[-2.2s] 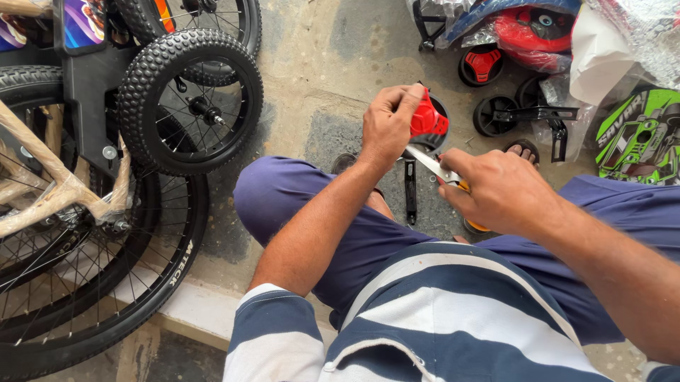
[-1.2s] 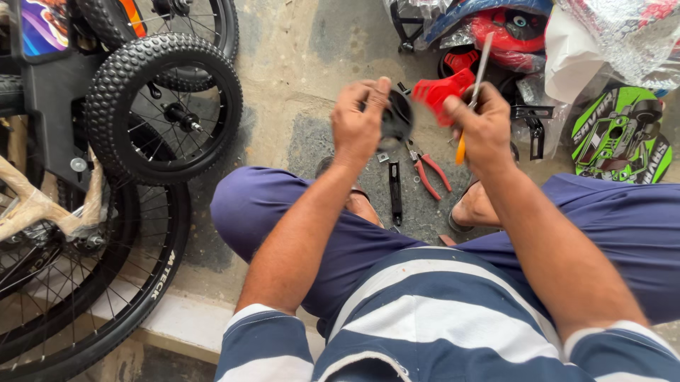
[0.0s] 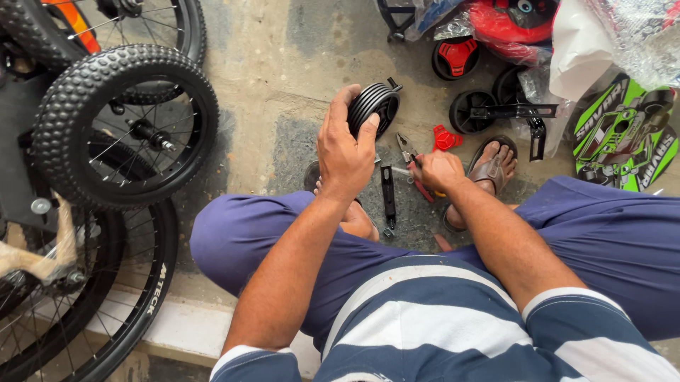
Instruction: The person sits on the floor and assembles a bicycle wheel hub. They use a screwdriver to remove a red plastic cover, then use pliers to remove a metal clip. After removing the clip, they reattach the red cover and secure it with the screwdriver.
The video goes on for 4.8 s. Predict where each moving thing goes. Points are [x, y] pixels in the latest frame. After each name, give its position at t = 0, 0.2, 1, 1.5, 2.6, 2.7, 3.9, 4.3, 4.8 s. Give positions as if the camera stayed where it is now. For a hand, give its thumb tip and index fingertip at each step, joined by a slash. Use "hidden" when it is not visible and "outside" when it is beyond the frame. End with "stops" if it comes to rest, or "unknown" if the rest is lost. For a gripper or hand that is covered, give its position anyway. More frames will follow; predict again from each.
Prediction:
black plastic training wheel: [373, 110] [373, 111] [392, 123] [399, 149] [405, 151] [408, 155] [416, 161] [447, 145] [456, 160]
black metal bracket with axle: [393, 86] [393, 86] [436, 171] [435, 195] [428, 190] [428, 191] [404, 203] [404, 198] [407, 166]
left hand: [372, 114]/[353, 84] [369, 112]/[351, 88] [391, 115]/[369, 86] [395, 144]/[390, 117] [373, 129]/[392, 120] [376, 134]/[393, 122] [420, 164]/[403, 130] [417, 176]/[418, 126] [412, 177]/[412, 144]
right hand: [412, 170]/[422, 167] [389, 143]/[399, 123] [418, 159]/[413, 139] [423, 180]/[419, 161] [418, 177]/[412, 158] [418, 175]/[412, 158] [435, 173]/[417, 157] [469, 161]/[445, 141] [457, 195]/[483, 114]

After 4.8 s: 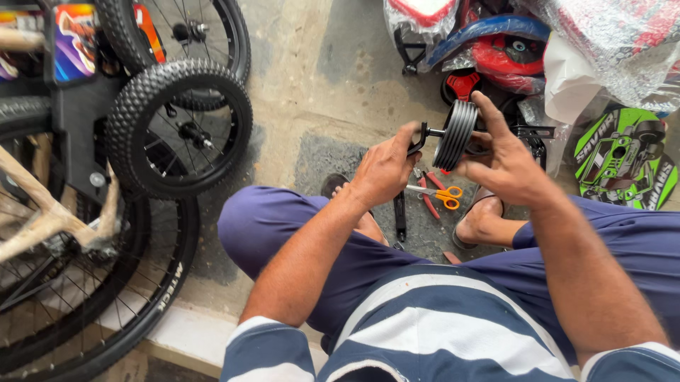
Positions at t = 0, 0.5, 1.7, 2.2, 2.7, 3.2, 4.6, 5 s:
black plastic training wheel: [457, 136] [455, 152] [452, 147] [443, 134] [429, 133] [398, 110] [407, 126] [421, 133]
black metal bracket with axle: [414, 149] [419, 159] [426, 157] [396, 173] [374, 204] hidden hidden hidden
left hand: [419, 156]/[419, 125] [406, 172]/[423, 125] [418, 170]/[432, 122] [422, 166]/[431, 130] [424, 159]/[419, 123] [409, 126]/[380, 97] [413, 148]/[384, 103] [420, 156]/[397, 106]
right hand: [459, 169]/[478, 94] [457, 194]/[471, 116] [459, 188]/[464, 128] [480, 131]/[470, 136] [440, 199]/[441, 182] [429, 217]/[432, 202] [419, 212]/[418, 210] [453, 147]/[454, 136]

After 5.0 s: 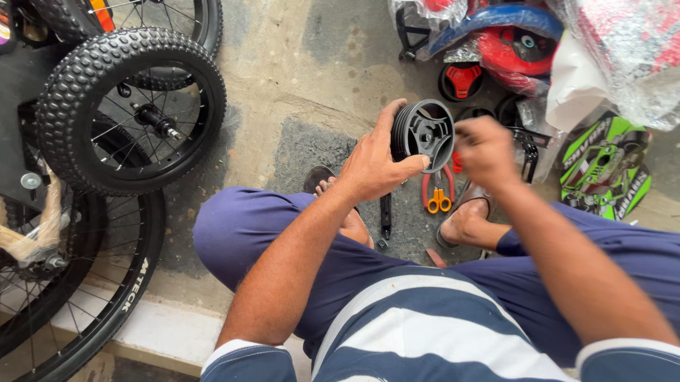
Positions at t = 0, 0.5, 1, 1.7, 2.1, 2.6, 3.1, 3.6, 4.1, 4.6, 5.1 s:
black plastic training wheel: [424, 136] [433, 143] [432, 143] [422, 138] [421, 138] [418, 141] [418, 137] [419, 140] [447, 159] stops
black metal bracket with axle: hidden hidden hidden [378, 187] [384, 179] hidden hidden hidden hidden [378, 207] [397, 194]
small metal washer: hidden [440, 146] [434, 144] [421, 138] [420, 138] [419, 141] [419, 138] [419, 141] [447, 161] stops
thin metal clip pin: hidden hidden [450, 129] hidden hidden [448, 153] [453, 157] [469, 141] [498, 112] hidden hidden
left hand: [422, 164]/[398, 100] [429, 171]/[415, 104] [425, 171]/[416, 103] [407, 135]/[409, 113] [404, 133]/[408, 110] [410, 141]/[400, 108] [410, 141]/[397, 105] [414, 144]/[399, 105] [436, 177]/[436, 117] [423, 145]/[439, 133] [435, 160]/[437, 124]
right hand: [451, 146]/[453, 134] [442, 154]/[444, 145] [457, 144]/[464, 133] [443, 195]/[443, 175] [429, 207]/[424, 182] [455, 162]/[456, 156] [450, 161]/[457, 156] [451, 155]/[456, 143] [500, 124]/[502, 108] [492, 153]/[477, 148] [489, 155]/[475, 150]

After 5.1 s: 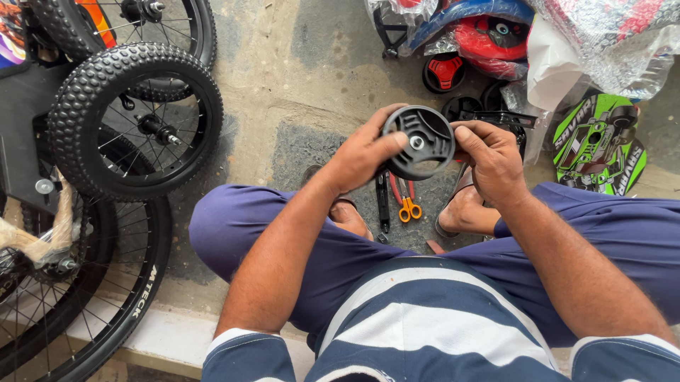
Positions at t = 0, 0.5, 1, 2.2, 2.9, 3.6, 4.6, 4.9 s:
black plastic training wheel: [419, 142] [418, 155] [416, 160] [414, 157] [417, 153] [425, 136] [415, 133] [412, 135]
left hand: [405, 138]/[407, 106] [426, 190]/[410, 115] [424, 195]/[410, 120] [425, 194]/[412, 122] [424, 178]/[409, 112] [388, 163]/[399, 91] [380, 157]/[390, 85] [380, 157]/[390, 89]
right hand: [459, 132]/[446, 130] [445, 135]/[434, 131] [440, 138]/[432, 131] [422, 163]/[422, 156] [437, 162]/[424, 152] [444, 149]/[447, 123] [443, 148]/[432, 152] [432, 161]/[420, 171]

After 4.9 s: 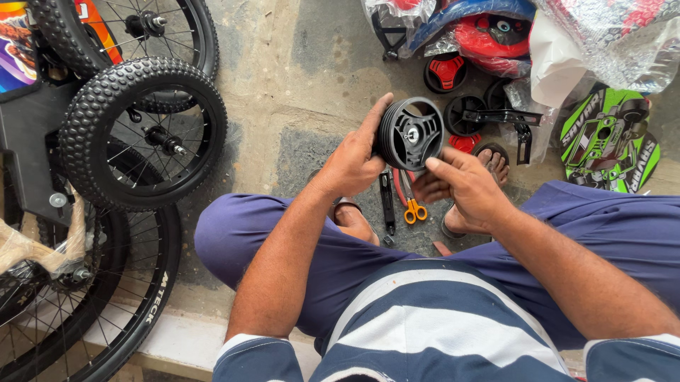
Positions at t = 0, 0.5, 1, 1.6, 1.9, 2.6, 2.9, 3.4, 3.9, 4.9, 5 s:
black plastic training wheel: [411, 134] [416, 149] [412, 154] [412, 149] [399, 147] [369, 115] [368, 111] [370, 108] [377, 118] stops
red-handled pliers: [404, 183] [404, 183] [404, 183] [404, 183] [404, 183] [396, 167] [392, 159] [445, 118] [441, 153] [443, 159] [444, 159]
black metal bracket with axle: hidden hidden hidden hidden [316, 180] [299, 161] [297, 159] [299, 164] stops
small metal washer: [413, 134] [417, 149] [413, 154] [413, 149] [400, 148] [371, 115] [368, 111] [371, 109] [380, 117] hidden hidden
left hand: [380, 156]/[387, 89] [376, 171]/[399, 103] [374, 172]/[399, 106] [396, 171]/[395, 104] [392, 147]/[383, 131] [365, 113]/[351, 107] [362, 111]/[350, 102] [364, 107]/[352, 101] [373, 117]/[358, 113] [377, 125]/[361, 122] [377, 125]/[363, 120]
right hand: [432, 159]/[421, 169] [443, 148]/[444, 164] [437, 151]/[437, 147] [437, 152]/[437, 130] [423, 158]/[425, 134] [413, 179]/[413, 162] [411, 175]/[410, 170] [459, 177]/[451, 155] [471, 163]/[465, 133] [476, 158]/[464, 139] [477, 158]/[464, 140]

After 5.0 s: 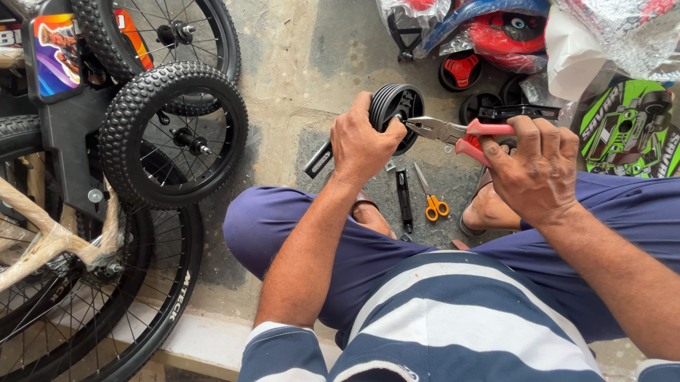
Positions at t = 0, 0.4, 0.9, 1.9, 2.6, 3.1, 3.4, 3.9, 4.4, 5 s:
red-handled pliers: [462, 134] [461, 139] [465, 137] [463, 144] stops
black metal bracket with axle: [320, 160] [323, 163] [326, 168] [323, 167] [326, 168] [328, 173] stops
right hand: [495, 150]/[481, 132] [494, 168]/[486, 150] [495, 162]/[488, 138] [486, 171]/[479, 145] [485, 184]/[486, 166] [497, 175]/[494, 154] [495, 172]/[489, 149] [494, 177]/[489, 149] [487, 182]/[484, 154] [490, 183]/[488, 149]

